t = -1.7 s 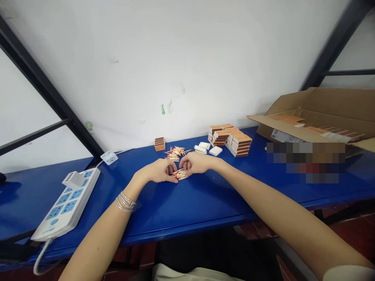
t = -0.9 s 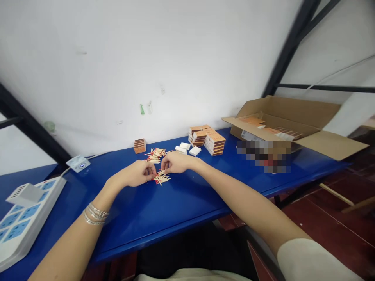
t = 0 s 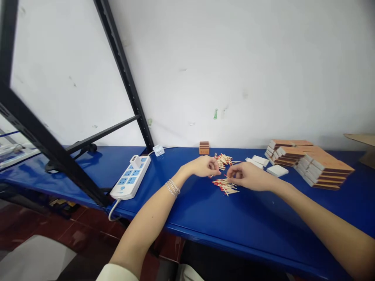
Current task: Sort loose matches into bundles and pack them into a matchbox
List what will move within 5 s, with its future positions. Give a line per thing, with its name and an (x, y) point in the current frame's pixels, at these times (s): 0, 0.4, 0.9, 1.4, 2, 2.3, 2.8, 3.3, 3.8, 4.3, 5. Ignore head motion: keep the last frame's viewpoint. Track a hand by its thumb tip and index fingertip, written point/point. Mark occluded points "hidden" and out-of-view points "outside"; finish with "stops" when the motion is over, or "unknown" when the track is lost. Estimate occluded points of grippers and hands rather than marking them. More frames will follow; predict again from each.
single red-tipped match: hidden (242, 205) (242, 205) (248, 211) (238, 193) (234, 185) (229, 174) (226, 173) hidden hidden hidden
left hand: (221, 175)/(217, 173) (222, 173)/(220, 175) (220, 173)/(222, 171) (227, 178)/(226, 174) (221, 173)/(224, 173) (220, 173)/(224, 172) (223, 177)/(225, 172) (218, 172)/(224, 168) (224, 171)/(224, 167) (226, 174)/(226, 170) (230, 170)/(225, 167)
right hand: (225, 180)/(229, 181) (227, 179)/(229, 180) (228, 181)/(229, 182) (258, 217)/(251, 208) (232, 182)/(231, 183) (233, 185)/(233, 187) (233, 176)/(234, 179) (230, 174)/(230, 176) (225, 179)/(228, 175) (226, 175)/(228, 167) (226, 173)/(225, 173)

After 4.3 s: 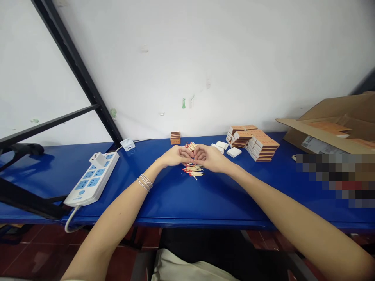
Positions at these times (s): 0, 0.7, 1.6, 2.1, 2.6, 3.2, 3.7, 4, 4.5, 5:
bunch of red-tipped matches: (193, 170) (193, 170) (195, 169) (194, 168) (194, 168) (190, 166) (189, 163) stops
left hand: (194, 162)/(194, 158) (197, 158)/(193, 156) (199, 178)/(194, 168) (196, 175)/(193, 169) (195, 173)/(191, 169) (190, 171)/(188, 168) (187, 168)/(184, 166) stops
right hand: (193, 163)/(195, 156) (194, 161)/(193, 161) (197, 167)/(197, 166) (206, 166)/(204, 164) (198, 166)/(199, 167) (204, 168)/(203, 165) (203, 172)/(202, 171) (197, 165)/(198, 164) (204, 163)/(205, 164) (198, 165)/(199, 165)

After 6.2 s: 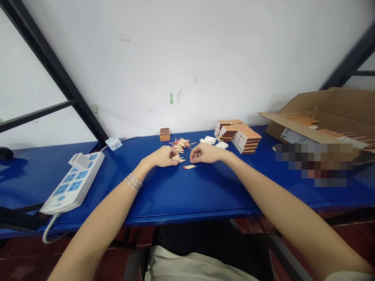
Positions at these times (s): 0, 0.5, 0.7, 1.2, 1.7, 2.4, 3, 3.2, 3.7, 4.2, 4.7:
right hand: (191, 164)/(192, 163) (183, 160)/(183, 160) (188, 158)/(188, 158) (187, 159)/(187, 158) (190, 156)/(190, 157) (188, 161)/(187, 161) (188, 164)/(186, 165) (189, 164)/(187, 166) (188, 164)/(187, 165) (187, 163)/(187, 164) (185, 159)/(184, 159)

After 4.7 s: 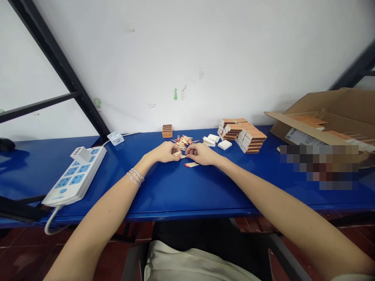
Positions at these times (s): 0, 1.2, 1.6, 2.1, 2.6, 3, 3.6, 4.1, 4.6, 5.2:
right hand: (187, 156)/(186, 156) (191, 156)/(189, 157) (193, 161)/(193, 162) (188, 156)/(187, 157) (192, 162)/(193, 163) (188, 156)/(186, 158) (186, 156)/(186, 156) (193, 160)/(194, 161) (191, 150)/(192, 151) (184, 155)/(186, 155)

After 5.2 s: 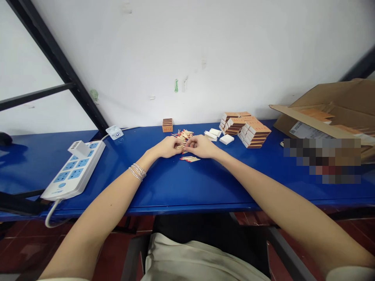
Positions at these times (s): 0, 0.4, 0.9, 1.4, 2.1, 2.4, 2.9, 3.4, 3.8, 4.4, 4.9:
right hand: (184, 149)/(187, 150) (193, 147)/(195, 148) (189, 152)/(187, 151) (186, 159)/(186, 156) (191, 157)/(189, 156) (189, 158)/(189, 155) (189, 160)/(189, 155) (197, 161)/(195, 153) (195, 164)/(193, 153) (194, 161)/(193, 154) (194, 161)/(193, 154)

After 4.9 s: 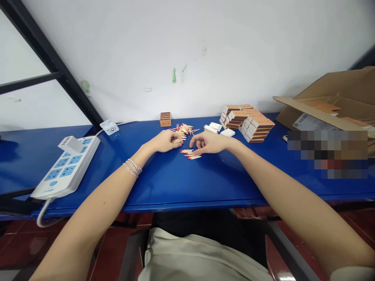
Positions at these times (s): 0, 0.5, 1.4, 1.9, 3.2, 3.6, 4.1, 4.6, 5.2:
right hand: (192, 157)/(192, 149) (192, 157)/(192, 149) (190, 156)/(192, 150) (190, 155)/(192, 150) (191, 155)/(192, 150) (189, 154)/(192, 150) (186, 152)/(192, 150) stops

